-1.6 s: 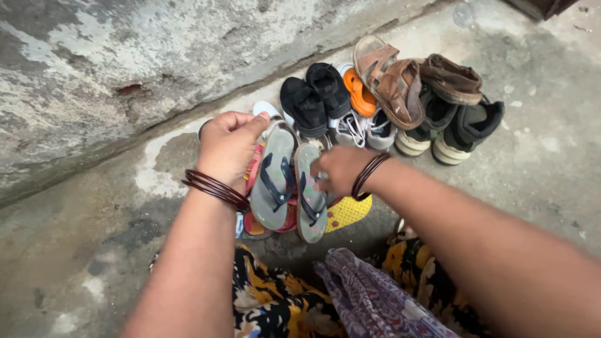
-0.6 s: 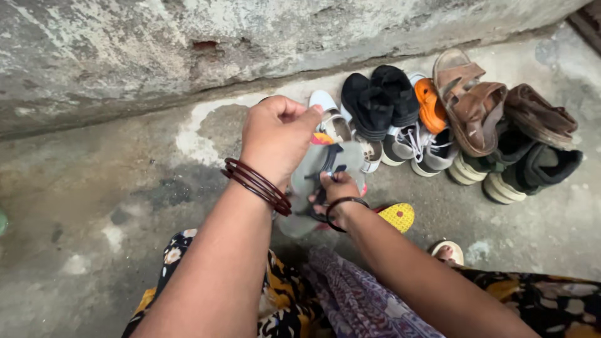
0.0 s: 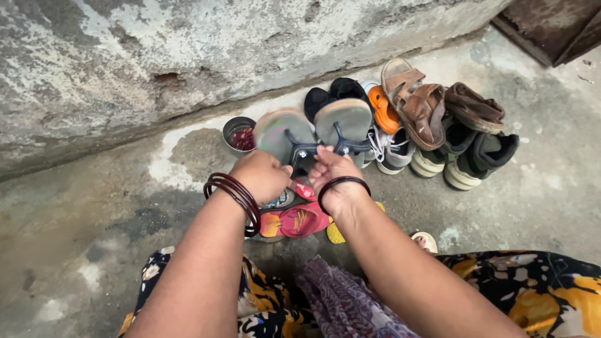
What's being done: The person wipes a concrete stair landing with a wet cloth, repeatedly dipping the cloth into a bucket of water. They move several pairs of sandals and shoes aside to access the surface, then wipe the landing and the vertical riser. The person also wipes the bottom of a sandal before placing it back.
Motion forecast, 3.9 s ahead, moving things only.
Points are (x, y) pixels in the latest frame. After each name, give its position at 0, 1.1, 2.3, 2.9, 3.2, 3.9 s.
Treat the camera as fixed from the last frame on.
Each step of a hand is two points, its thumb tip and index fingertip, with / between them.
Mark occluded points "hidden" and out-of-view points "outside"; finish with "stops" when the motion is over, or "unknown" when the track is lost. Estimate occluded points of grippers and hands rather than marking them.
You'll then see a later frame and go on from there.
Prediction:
grey flip-flop with navy straps: (285, 150) (283, 129) (377, 98) (407, 98) (408, 92) (406, 120)
grey flip-flop with navy straps: (344, 139) (330, 107) (394, 92) (420, 92) (418, 88) (423, 103)
left hand: (291, 171)/(278, 176) (295, 125)/(274, 124) (243, 175)/(214, 130) (226, 314)/(256, 295) (315, 305)/(328, 287) (158, 238)/(148, 218)
right hand: (317, 145)/(327, 148) (300, 142)/(313, 140) (351, 113)/(360, 108) (373, 110)/(383, 101) (374, 105)/(382, 98) (377, 124)/(386, 115)

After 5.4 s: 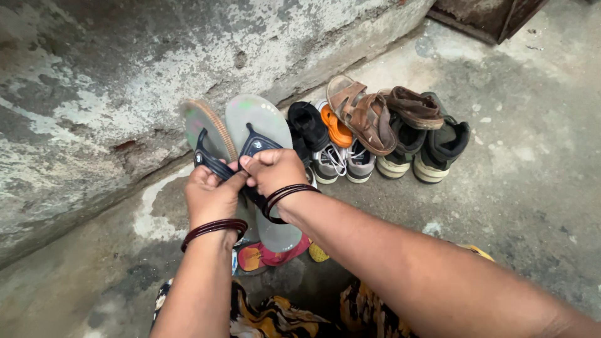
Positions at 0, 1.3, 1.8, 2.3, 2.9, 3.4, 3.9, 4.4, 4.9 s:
grey flip-flop with navy straps: (214, 155) (170, 205) (140, 179) (142, 186) (119, 203) (119, 206) (120, 205) (131, 201) (131, 195)
grey flip-flop with navy straps: (266, 169) (151, 239) (271, 212) (276, 206) (224, 182) stops
maroon and orange patterned cloth: (220, 173) (220, 173) (220, 173) (220, 173) (220, 173) (219, 187) (230, 179) (222, 187) (232, 187)
left hand: (245, 172)/(229, 162) (188, 213)/(162, 213) (124, 174)/(127, 180) (128, 176)/(134, 174) (120, 194)/(126, 205) (125, 196)/(131, 207) (129, 209)/(136, 213) (136, 204)/(145, 209) (146, 202)/(147, 211)
right hand: (244, 160)/(239, 172) (206, 224)/(216, 207) (303, 202)/(305, 191) (313, 196)/(314, 182) (235, 213)/(238, 197) (221, 202)/(231, 194) (218, 204)/(233, 187) (234, 180)/(231, 175) (247, 190)/(247, 186)

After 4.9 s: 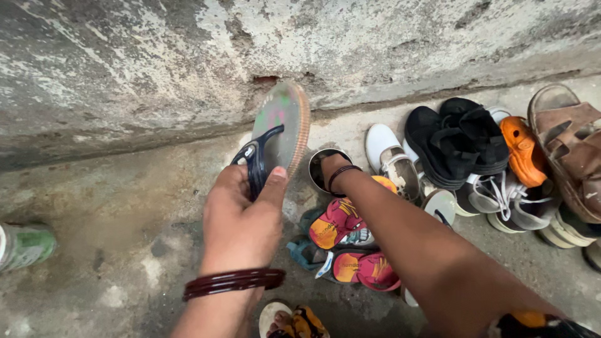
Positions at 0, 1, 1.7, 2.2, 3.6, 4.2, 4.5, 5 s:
grey flip-flop with navy straps: (272, 155) (310, 191) (278, 261) (330, 221) stops
maroon and orange patterned cloth: (319, 169) (330, 179) (339, 169) (331, 160) hidden hidden (191, 150) (110, 144)
left hand: (279, 171)/(269, 178) (298, 173)/(285, 170) (323, 232)/(310, 221) (307, 152)/(330, 164) (306, 119)/(319, 133) (255, 113)/(269, 123) (182, 129)/(184, 129) (9, 25)/(38, 45)
right hand: (329, 178)/(328, 173) (325, 159)/(322, 154) (330, 144)/(331, 145) (321, 136)/(321, 134) (315, 126)/(306, 123) (267, 113)/(256, 118) (220, 130)/(216, 133) (165, 182)/(172, 167)

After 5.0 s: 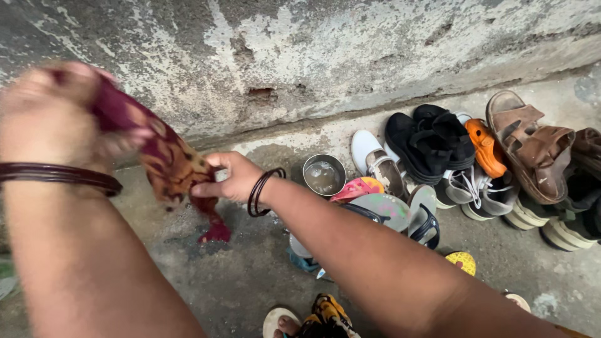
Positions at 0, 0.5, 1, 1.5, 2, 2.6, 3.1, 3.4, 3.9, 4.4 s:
maroon and orange patterned cloth: (164, 155) (180, 188) (196, 144) (214, 140) (203, 142) (219, 175) (216, 189) (199, 166) (207, 176) (211, 185)
left hand: (78, 65)/(98, 80) (70, 121)/(83, 135) (192, 148)/(212, 130) (220, 172)/(228, 177) (150, 154)/(208, 161) (228, 172)/(208, 148) (208, 151)/(227, 146) (192, 147)/(202, 139) (205, 158)/(204, 156) (199, 190)/(218, 161)
right hand: (193, 194)/(195, 181) (194, 175)/(197, 166) (192, 109)/(181, 104) (223, 65)/(215, 59) (205, 182)/(192, 165) (233, 173)/(222, 145) (212, 153)/(205, 130) (205, 182)/(212, 132) (218, 188)/(215, 173) (217, 195)/(191, 159)

